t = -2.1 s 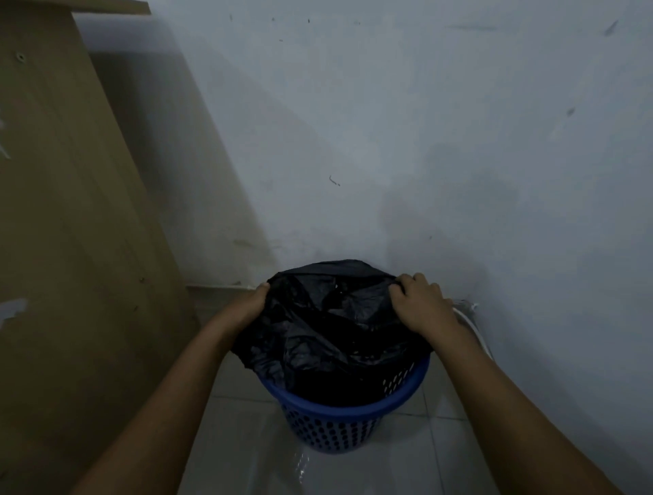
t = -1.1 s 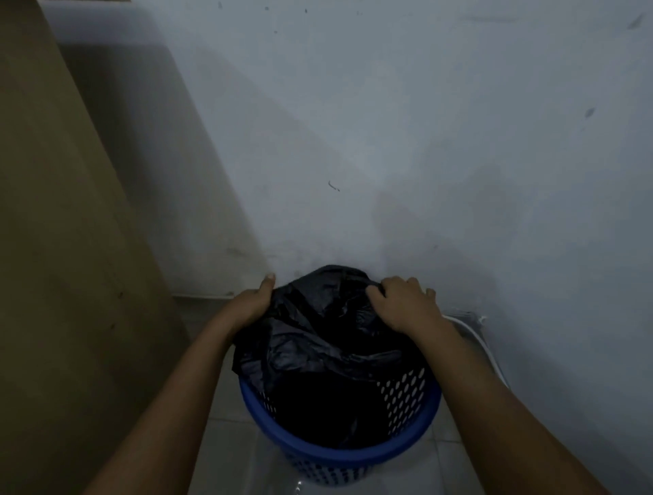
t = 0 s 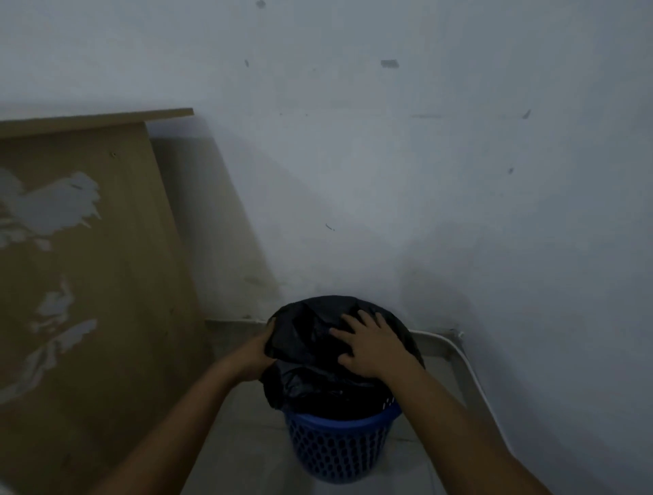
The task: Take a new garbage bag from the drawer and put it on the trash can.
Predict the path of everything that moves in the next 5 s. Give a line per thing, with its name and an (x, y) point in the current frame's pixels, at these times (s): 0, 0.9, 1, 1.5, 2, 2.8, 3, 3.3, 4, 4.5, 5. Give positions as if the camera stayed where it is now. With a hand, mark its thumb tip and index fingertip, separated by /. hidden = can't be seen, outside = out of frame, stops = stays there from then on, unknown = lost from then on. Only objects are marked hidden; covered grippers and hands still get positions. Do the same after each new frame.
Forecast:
black garbage bag: (332, 352) (335, 356) (333, 355) (334, 349) (335, 349) (335, 344) (337, 352) (331, 356) (331, 344) (352, 363) (350, 378)
blue perforated plastic trash can: (341, 403) (340, 400) (339, 401) (342, 394) (343, 393) (337, 398) (337, 398) (337, 398) (330, 391) (350, 381) (347, 390)
left hand: (293, 361)/(280, 313) (303, 339)/(293, 311) (303, 335)/(296, 315) (311, 344)/(302, 326) (295, 361)/(268, 376) (274, 394)/(274, 388) (295, 397)/(259, 383) (294, 366)/(289, 393) (289, 361)/(289, 362) (287, 354)/(288, 349) (281, 363)/(280, 356)
right hand: (340, 354)/(332, 323) (344, 353)/(349, 328) (347, 338)/(353, 315) (352, 322)/(359, 292) (367, 323)/(376, 318) (367, 408)/(372, 399) (364, 422)/(371, 411) (362, 363)/(386, 370) (341, 400)/(358, 395) (315, 383)/(314, 382) (310, 395)/(325, 354)

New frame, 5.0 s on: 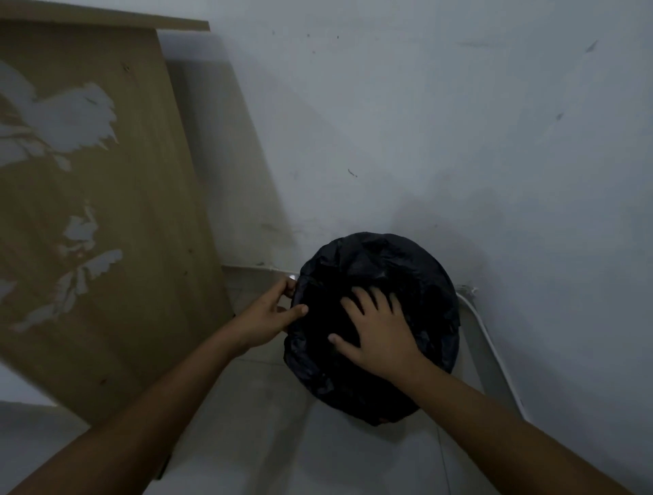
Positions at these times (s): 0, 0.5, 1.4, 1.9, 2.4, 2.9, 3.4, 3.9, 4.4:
black garbage bag: (371, 322) (375, 330) (392, 327) (382, 330) (382, 326) (377, 334) (382, 330) (388, 327) (411, 321)
blue perforated plastic trash can: (369, 332) (372, 335) (389, 329) (380, 331) (380, 329) (376, 336) (379, 332) (385, 330) (408, 326)
left hand: (305, 304)/(303, 297) (306, 298)/(310, 288) (325, 291)/(324, 284) (313, 282)/(314, 268) (323, 282)/(322, 271) (319, 278)/(322, 265) (320, 277)/(321, 261) (324, 279)/(324, 265) (340, 292)/(338, 269)
right hand: (331, 335)/(345, 299) (340, 328)/(350, 295) (339, 335)/(342, 301) (369, 358)/(376, 321) (364, 341)/(377, 335) (344, 326)/(353, 301) (346, 333)/(341, 297) (348, 343)/(344, 309) (362, 361)/(367, 323)

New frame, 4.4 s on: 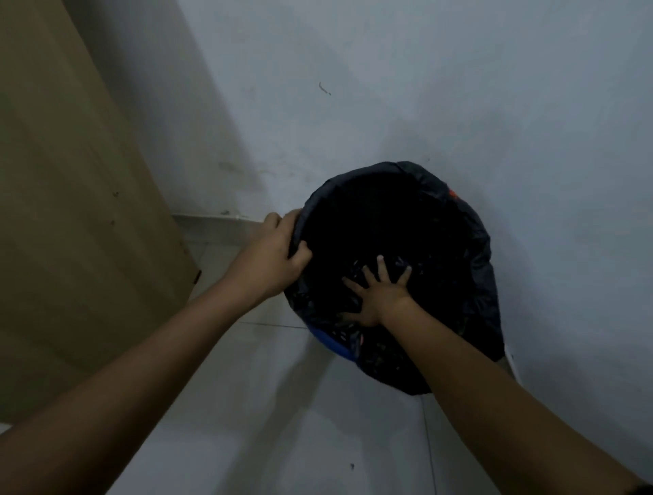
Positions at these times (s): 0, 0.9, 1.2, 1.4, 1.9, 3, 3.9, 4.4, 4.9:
black garbage bag: (394, 274) (364, 273) (356, 268) (347, 271) (342, 269) (326, 243) (314, 235) (323, 242) (329, 244)
blue perforated plastic trash can: (389, 281) (361, 278) (353, 272) (345, 275) (340, 274) (318, 297) (322, 284) stops
left hand: (306, 242)/(305, 213) (278, 238)/(281, 222) (267, 230)/(269, 219) (258, 230)/(262, 220) (252, 229)/(258, 218) (246, 261)/(235, 262) (270, 277)/(272, 301) (294, 303)/(289, 296) (316, 304)/(311, 300)
right hand: (338, 319)/(346, 277) (366, 272)/(378, 252) (377, 227)/(380, 218) (386, 217)/(398, 182) (419, 191)/(419, 209) (385, 282)/(411, 280) (336, 298)/(361, 278) (359, 311)/(354, 312) (358, 305)/(363, 302)

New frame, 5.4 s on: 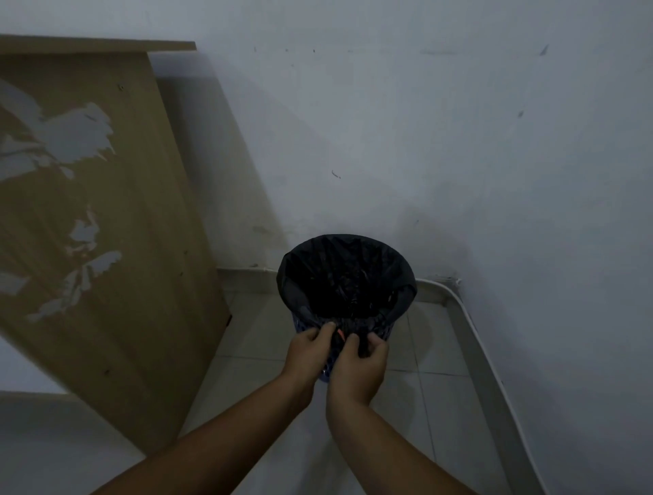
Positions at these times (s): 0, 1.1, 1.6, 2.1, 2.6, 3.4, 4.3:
black garbage bag: (347, 285) (347, 279) (341, 275) (350, 275) (343, 272) (343, 276) (346, 278)
left hand: (333, 324)/(340, 343) (395, 289)/(391, 277) (385, 287)/(375, 290) (350, 280)/(335, 290) (367, 319)/(374, 300) (361, 326)/(368, 338) (369, 331)/(366, 338)
right hand: (357, 333)/(367, 332) (380, 320)/(383, 324) (380, 319)/(382, 323) (393, 312)/(393, 314) (400, 306)/(395, 314) (387, 324)/(381, 320) (377, 325)/(385, 322)

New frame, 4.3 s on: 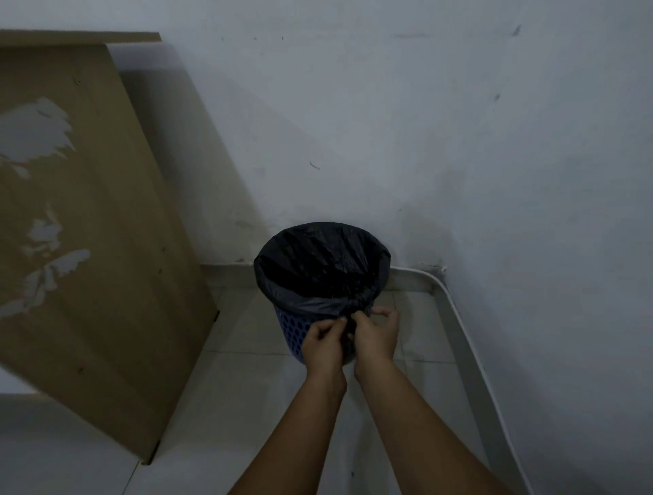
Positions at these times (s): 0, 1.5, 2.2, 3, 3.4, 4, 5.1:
left hand: (345, 322)/(343, 329) (350, 320)/(349, 325) (346, 319)/(345, 323) (343, 316)/(342, 325) (341, 317)/(342, 321) (338, 303)/(340, 298) (337, 298)/(341, 302)
right hand: (354, 315)/(362, 312) (350, 322)/(346, 319) (348, 320)/(339, 321) (342, 318)/(330, 326) (345, 321)/(336, 321) (346, 319)/(340, 318) (345, 320)/(343, 323)

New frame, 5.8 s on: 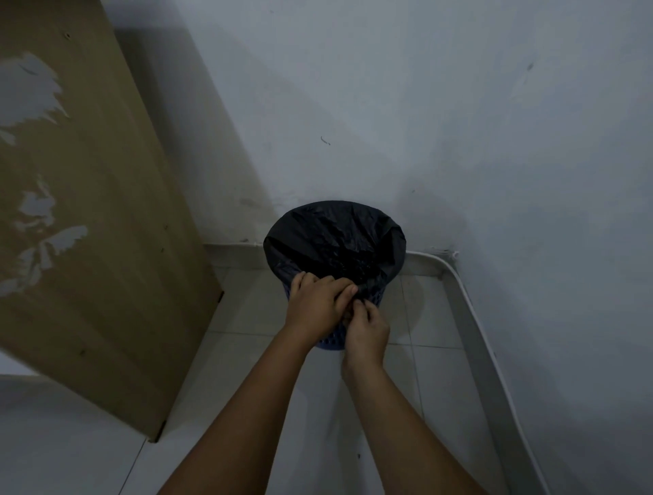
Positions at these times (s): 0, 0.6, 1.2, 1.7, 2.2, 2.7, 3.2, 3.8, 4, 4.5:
right hand: (357, 301)/(347, 297) (352, 298)/(351, 308) (356, 302)/(349, 303) (346, 297)/(334, 298) (349, 284)/(340, 287) (352, 300)/(352, 292) (359, 283)/(341, 282) (360, 280)/(338, 284) (359, 279)/(337, 283) (364, 278)/(333, 287)

